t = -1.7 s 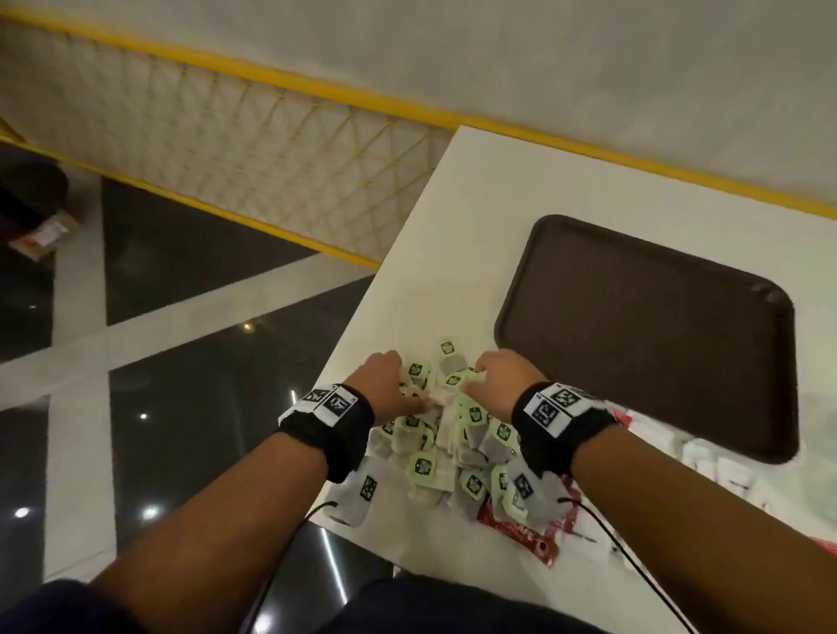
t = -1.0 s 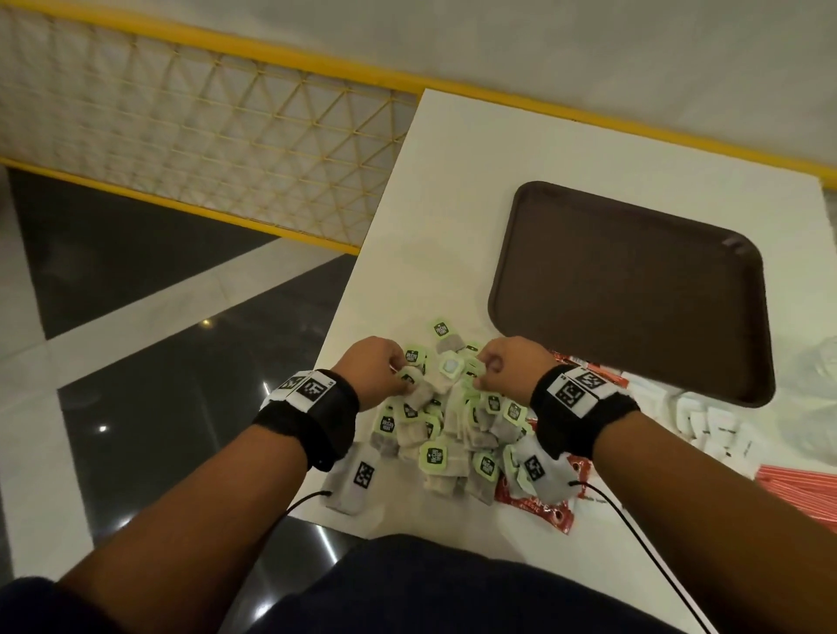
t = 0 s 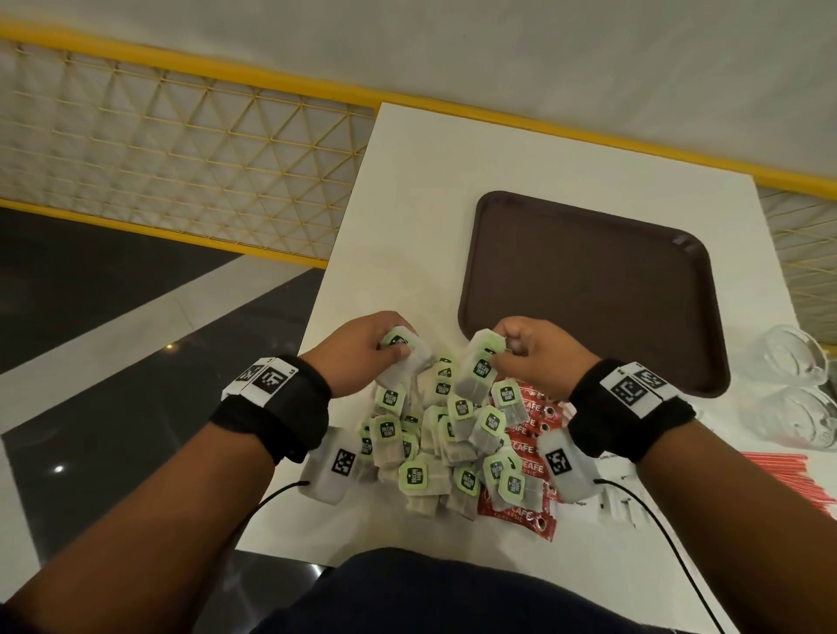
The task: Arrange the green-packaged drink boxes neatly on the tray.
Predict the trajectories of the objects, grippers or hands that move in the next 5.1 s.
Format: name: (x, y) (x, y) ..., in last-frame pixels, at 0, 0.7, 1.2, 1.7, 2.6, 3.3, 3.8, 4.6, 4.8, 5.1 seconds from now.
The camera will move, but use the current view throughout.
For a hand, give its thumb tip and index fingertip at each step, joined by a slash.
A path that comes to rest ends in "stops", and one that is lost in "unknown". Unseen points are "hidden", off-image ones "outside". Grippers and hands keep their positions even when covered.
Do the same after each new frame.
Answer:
green-tagged tea bag: (479, 367) (489, 268) (499, 226) (506, 207) (503, 197) stops
green-tagged tea bag: hidden hidden (484, 208) (469, 208) (495, 211) (501, 204) stops
green-tagged tea bag: hidden hidden hidden hidden (474, 205) (484, 209) (496, 222) (502, 207) stops
green-tagged tea bag: hidden hidden hidden hidden hidden (467, 210) (456, 220) (489, 231) stops
left hand: (407, 343)/(415, 338) (486, 242)/(485, 237) (492, 219)/(473, 204) (468, 206)/(462, 196) (472, 202)/(467, 200) (478, 208)/(469, 206) (459, 207)/(458, 210) (478, 223)/(475, 225) (452, 220)/(465, 220) (453, 220)/(463, 221)
right hand: (489, 360)/(491, 357) (498, 248)/(492, 245) (501, 226)/(505, 227) (514, 206)/(518, 205) (497, 214)/(500, 216) (486, 201)/(493, 206) (501, 218)/(507, 217) (492, 229)/(496, 229) (500, 228)/(501, 228) (500, 224)/(507, 224)

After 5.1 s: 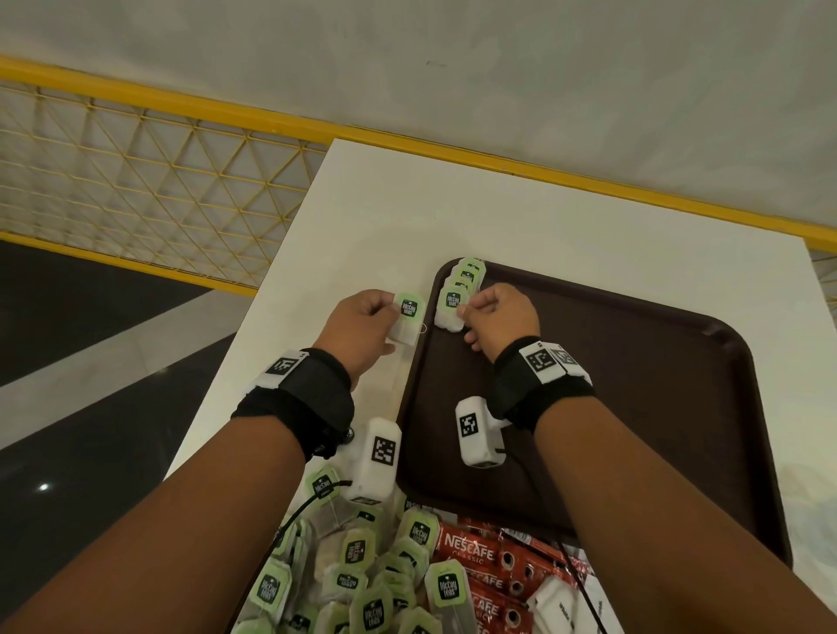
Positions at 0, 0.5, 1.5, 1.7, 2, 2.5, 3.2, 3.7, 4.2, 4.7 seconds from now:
green-tagged tea bag: (407, 318) (434, 320) (451, 307) stops
green-tagged tea bag: hidden hidden hidden hidden (342, 569) (350, 566) (429, 395) (443, 333) stops
green-tagged tea bag: hidden hidden hidden hidden hidden hidden (408, 376) (402, 363) (417, 346) (439, 350)
green-tagged tea bag: hidden hidden (324, 501) (325, 498) (318, 506) (339, 486) (384, 365) (378, 348) (391, 335) (385, 335)
left hand: (392, 304)/(408, 305) (420, 311)/(429, 309) (328, 457)/(325, 436) (331, 494)/(314, 454) (325, 514)/(305, 480) (342, 479)/(331, 474) (411, 390)/(390, 355) (397, 362)/(372, 335) (402, 345)/(408, 334) (377, 332)/(390, 327)
right hand: (463, 304)/(473, 304) (443, 325)/(445, 327) (383, 477)/(403, 476) (325, 580)/(379, 532) (334, 575)/(363, 539) (357, 528)/(355, 522) (427, 395)/(433, 392) (447, 326)/(459, 330) (436, 336)/(437, 348) (446, 345)/(453, 345)

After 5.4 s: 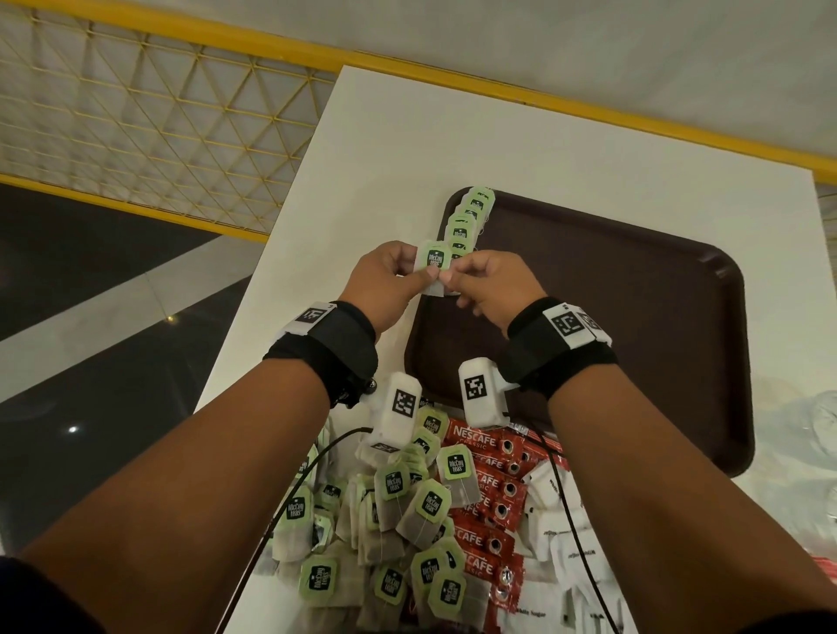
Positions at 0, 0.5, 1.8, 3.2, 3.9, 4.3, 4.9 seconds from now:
green-tagged tea bag: (434, 267) (448, 280) (452, 273) (452, 273) (452, 273) (452, 273) hidden
green-tagged tea bag: hidden hidden hidden (442, 354) (443, 305) (446, 300) (449, 289)
green-tagged tea bag: hidden hidden hidden hidden (412, 321) (400, 303) (416, 315)
green-tagged tea bag: hidden hidden hidden hidden (415, 285) (396, 266) (412, 272)
green-tagged tea bag: hidden hidden hidden hidden (386, 282) (369, 269) (379, 280)
left hand: (435, 266)/(427, 263) (397, 274)/(395, 275) (390, 435)/(384, 407) (439, 348)/(426, 311) (405, 312)/(393, 285) (391, 293)/(374, 272) (409, 304)/(389, 279)
right hand: (443, 270)/(444, 274) (455, 286)/(460, 291) (405, 472)/(417, 454) (452, 344)/(458, 342) (456, 312)/(457, 311) (457, 308)/(462, 303) (426, 298)/(437, 310)

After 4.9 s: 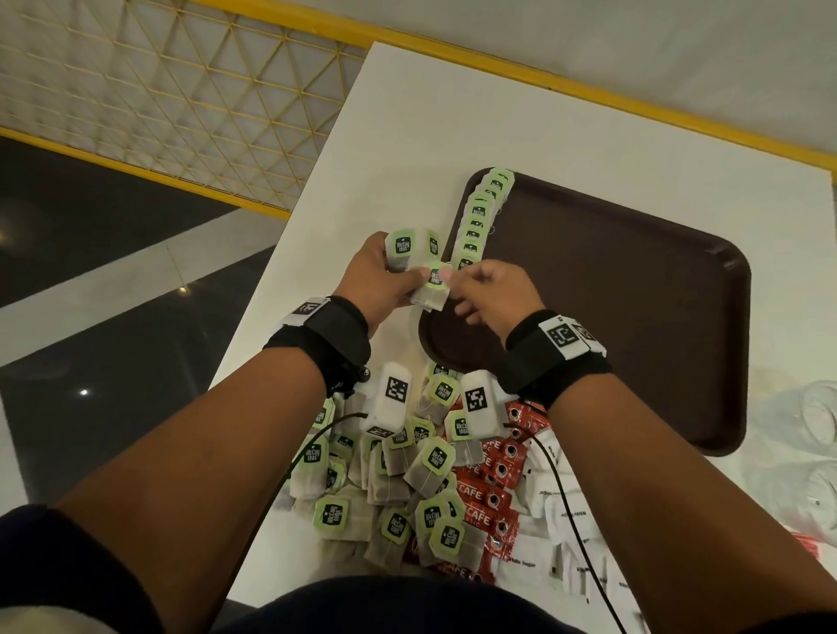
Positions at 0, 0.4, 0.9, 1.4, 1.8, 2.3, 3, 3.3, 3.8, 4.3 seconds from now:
green-tagged tea bag: (433, 285) (459, 287) (459, 273) (460, 268) (462, 264) hidden hidden hidden hidden hidden
green-tagged tea bag: hidden (422, 277) (416, 283) (431, 291) (454, 291) (455, 285) hidden hidden hidden hidden
green-tagged tea bag: (432, 244) (424, 243) (416, 247) (435, 252) (422, 255) (428, 271) (454, 291) (452, 294) (457, 283) hidden
green-tagged tea bag: (400, 250) (389, 247) (384, 250) (400, 253) (390, 251) (396, 261) (403, 278) (422, 283) (450, 302) (455, 300)
left hand: (427, 274)/(409, 250) (418, 266)/(402, 247) (412, 271)/(398, 249) (433, 274)/(421, 252) (414, 261)/(410, 253) (421, 271)/(421, 264) (400, 273)/(409, 282) (411, 277)/(415, 298) (405, 282)/(407, 293) (355, 313)/(357, 320)
right hand: (443, 268)/(453, 282) (465, 289)/(472, 289) (463, 272)/(473, 272) (439, 264)/(452, 276) (459, 282)/(468, 279) (468, 256)/(478, 264) (457, 288)/(468, 292) (453, 280)/(463, 290) (454, 312)/(459, 312) (454, 310)/(467, 318)

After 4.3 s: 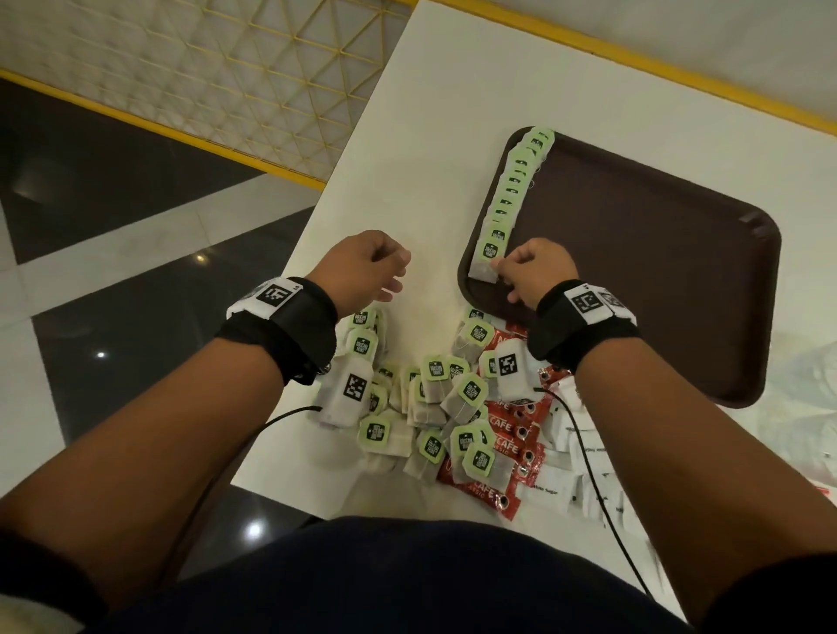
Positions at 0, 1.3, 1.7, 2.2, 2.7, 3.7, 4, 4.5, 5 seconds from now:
green-tagged tea bag: (487, 259) (494, 243) (494, 243) (494, 243) (494, 243) hidden hidden hidden hidden
green-tagged tea bag: hidden (417, 390) (474, 294) (489, 263) (506, 247) (506, 247) hidden hidden hidden
green-tagged tea bag: hidden (366, 313) (408, 286) (434, 271) (457, 264) (488, 273) (488, 284) hidden hidden
green-tagged tea bag: hidden (356, 297) (397, 266) (429, 246) (449, 234) (449, 255) (467, 265) (488, 282) (491, 281)
left hand: (404, 250)/(403, 259) (371, 316)/(373, 307) (411, 274)/(410, 271) (445, 265)/(436, 244) (466, 259)/(445, 246) (453, 261)/(437, 253) (470, 272)/(458, 262) (440, 281)/(439, 267) (414, 277)/(415, 269)
right hand: (493, 257)/(504, 266) (435, 377)/(433, 360) (484, 276)/(484, 273) (485, 260)/(496, 256) (497, 234)/(506, 242) (494, 276)/(507, 279) (487, 239)/(483, 260) (497, 277)/(501, 277) (495, 274)/(511, 278)

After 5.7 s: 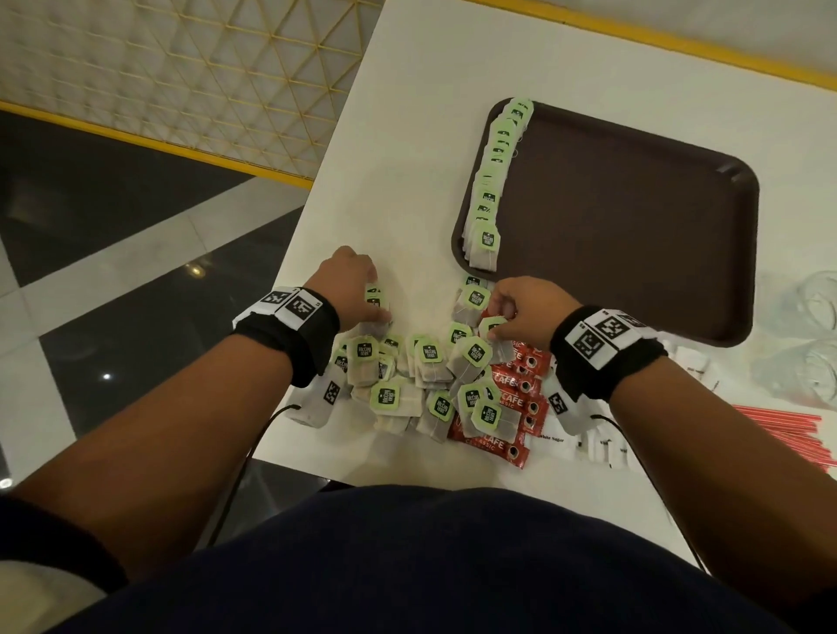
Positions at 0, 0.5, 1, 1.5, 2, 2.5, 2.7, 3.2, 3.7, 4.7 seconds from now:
green-tagged tea bag: (496, 337) (500, 328) (516, 239) (543, 150) (553, 117) (546, 109) (553, 97) stops
green-tagged tea bag: (373, 301) (383, 290) (469, 219) (513, 148) (504, 107) (514, 108) (524, 112) (520, 134) (525, 141) (552, 129)
green-tagged tea bag: hidden hidden hidden hidden hidden hidden (512, 99) (505, 102) (520, 109) (495, 96)
left hand: (391, 317)/(370, 279) (388, 286)/(383, 270) (489, 214)/(471, 216) (532, 155)/(527, 142) (504, 109)/(502, 118) (514, 108)/(505, 105) (524, 109)/(512, 105) (497, 105)/(498, 107) (513, 106)/(509, 109) (480, 97)/(479, 97)
right hand: (487, 336)/(492, 316) (501, 325)/(501, 311) (520, 232)/(516, 229) (541, 145)/(543, 149) (557, 126)/(562, 122) (553, 101)/(558, 120) (529, 121)/(531, 130) (544, 126)/(540, 130) (531, 136)/(531, 126) (560, 114)/(558, 117)

